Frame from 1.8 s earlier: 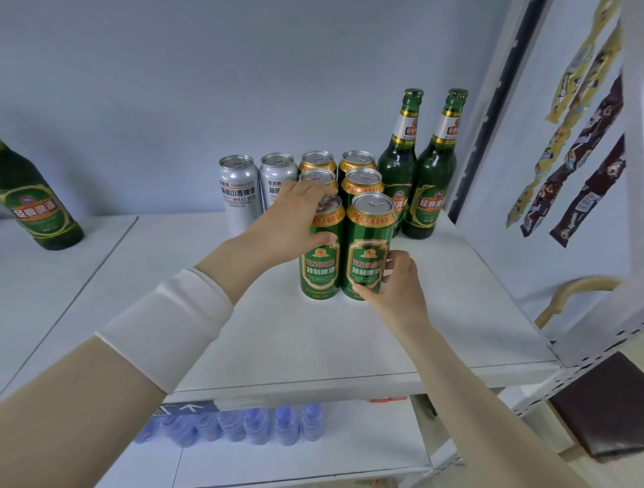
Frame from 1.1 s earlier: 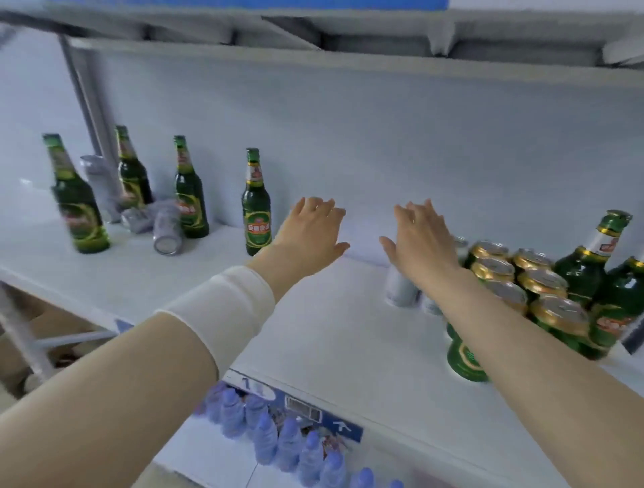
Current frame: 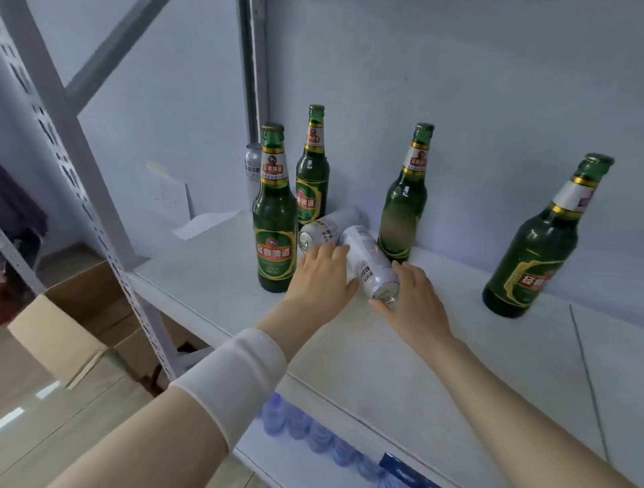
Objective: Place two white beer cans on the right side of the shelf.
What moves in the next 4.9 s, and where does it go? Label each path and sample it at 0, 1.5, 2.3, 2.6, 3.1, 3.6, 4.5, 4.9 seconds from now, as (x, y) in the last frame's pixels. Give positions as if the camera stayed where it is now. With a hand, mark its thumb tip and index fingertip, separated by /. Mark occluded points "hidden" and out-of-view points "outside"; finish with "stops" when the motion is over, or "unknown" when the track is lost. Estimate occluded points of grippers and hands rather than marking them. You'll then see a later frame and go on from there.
white beer can: (328, 229) (363, 261) (555, 247) outside outside outside outside outside
white beer can: (369, 264) (425, 272) outside outside outside outside outside outside
left hand: (358, 272)/(344, 236) (389, 249)/(364, 193) (626, 257)/(572, 195) outside outside outside outside outside
right hand: (369, 297)/(394, 260) (426, 265)/(460, 230) (598, 413)/outside outside outside outside outside outside

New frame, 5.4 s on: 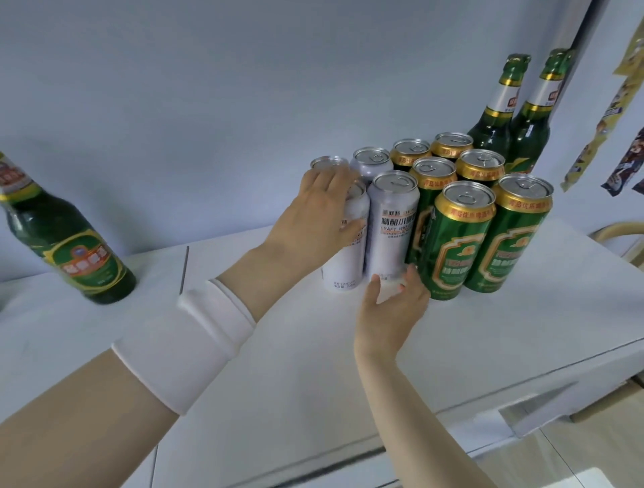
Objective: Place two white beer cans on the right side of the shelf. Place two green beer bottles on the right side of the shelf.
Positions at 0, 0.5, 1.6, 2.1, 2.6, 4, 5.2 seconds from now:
white beer can: (344, 237) (335, 223) stops
white beer can: (390, 226) (390, 203) stops
green beer bottle: outside outside outside outside outside outside (574, 153)
green beer bottle: outside outside outside outside outside outside (599, 174)
left hand: (357, 219)/(354, 177) (144, 383)/(116, 318) outside outside outside outside (614, 124)/(574, 105)
right hand: (374, 277)/(407, 264) (214, 367)/(227, 302) outside outside outside outside (571, 210)/(587, 163)

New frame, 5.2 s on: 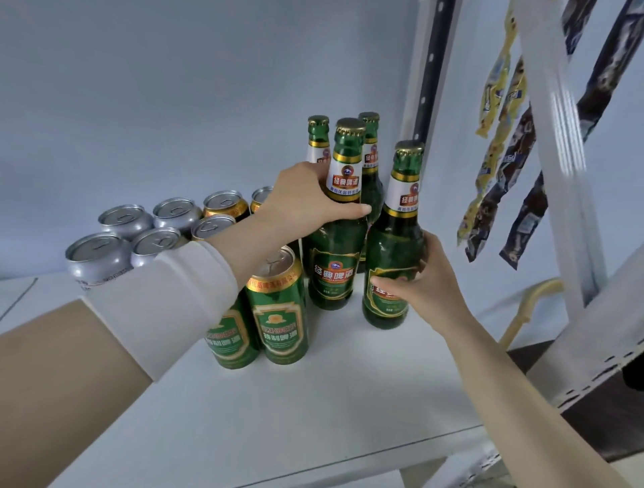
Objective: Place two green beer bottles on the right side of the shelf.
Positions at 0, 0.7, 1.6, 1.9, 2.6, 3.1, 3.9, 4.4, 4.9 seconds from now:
green beer bottle: (338, 226) (333, 234) (324, 230) (324, 233) (324, 209) stops
green beer bottle: (394, 247) (385, 233) (373, 225) (374, 227) (378, 207) stops
left hand: (372, 199)/(356, 174) (366, 202)/(346, 181) (348, 170)/(332, 152) (349, 178)/(330, 154) outside outside outside outside outside
right hand: (369, 283)/(399, 231) (375, 284)/(397, 244) (364, 273)/(386, 235) (365, 265)/(396, 228) (75, 222)/(91, 147) outside outside outside outside

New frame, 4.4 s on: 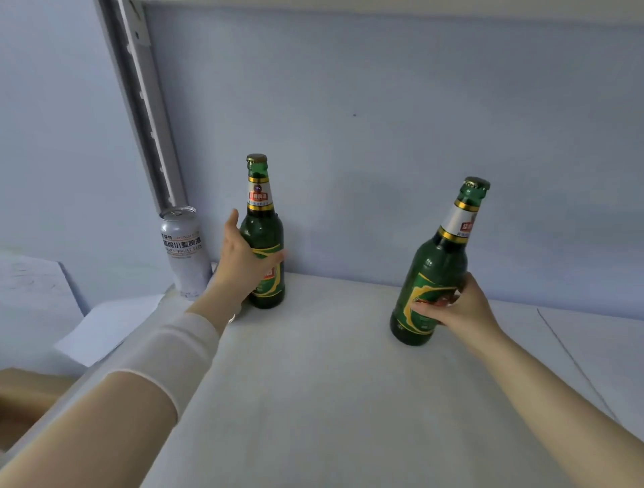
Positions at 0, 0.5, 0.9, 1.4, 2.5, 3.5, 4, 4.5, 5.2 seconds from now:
green beer bottle: (262, 239) (275, 242) (371, 212) outside outside outside outside outside outside
green beer bottle: (437, 270) (421, 276) (492, 303) outside hidden outside outside outside outside
left hand: (285, 252)/(236, 211) (290, 251)/(261, 226) (395, 239)/(357, 192) outside outside outside outside outside outside
right hand: (411, 307)/(435, 274) (384, 313)/(412, 276) (443, 341)/(468, 304) outside outside outside outside outside outside

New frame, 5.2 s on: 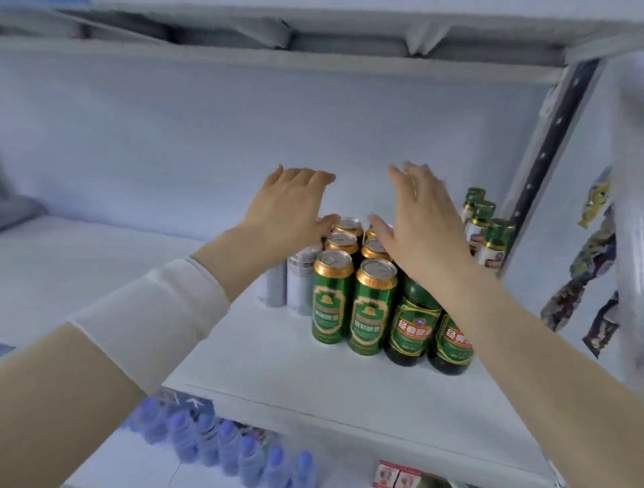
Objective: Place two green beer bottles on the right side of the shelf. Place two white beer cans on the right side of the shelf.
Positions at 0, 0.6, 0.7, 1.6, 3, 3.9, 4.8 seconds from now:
white beer can: hidden outside outside outside outside outside (227, 272)
white beer can: hidden (0, 214) (0, 214) (0, 214) (1, 219) (88, 296) (288, 304)
left hand: (337, 208)/(332, 165) outside outside outside outside (6, 207)/(31, 179) (248, 288)/(243, 254)
right hand: (371, 212)/(394, 165) (48, 250)/(75, 221) (11, 254)/(42, 229) outside outside (53, 303)/(80, 285) (250, 318)/(294, 296)

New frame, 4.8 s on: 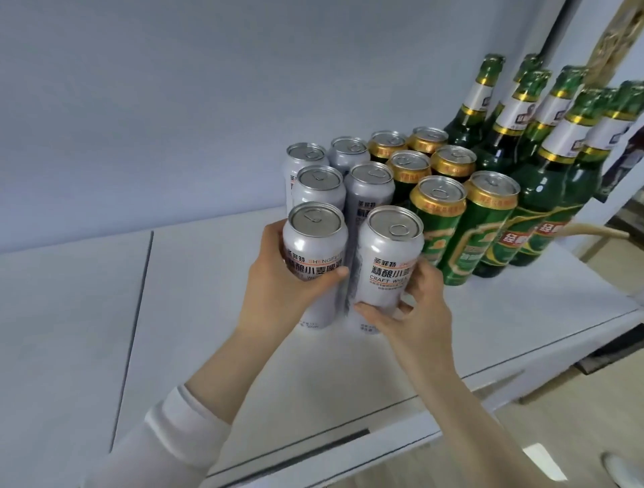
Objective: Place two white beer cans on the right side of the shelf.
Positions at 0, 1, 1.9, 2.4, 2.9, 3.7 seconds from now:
white beer can: (315, 265) (352, 269) (358, 269) (352, 265) (343, 260) (339, 254)
white beer can: (384, 270) (391, 257) (397, 255) (395, 252) stops
left hand: (345, 273)/(304, 227) (356, 249)/(328, 200) (366, 244)/(326, 182) (366, 244)/(318, 193) (287, 200)/(291, 190) (256, 186)/(275, 181)
right hand: (353, 308)/(398, 257) (375, 299)/(406, 263) (376, 287)/(414, 250) (373, 280)/(407, 252) (374, 277)/(409, 240) (376, 278)/(408, 242)

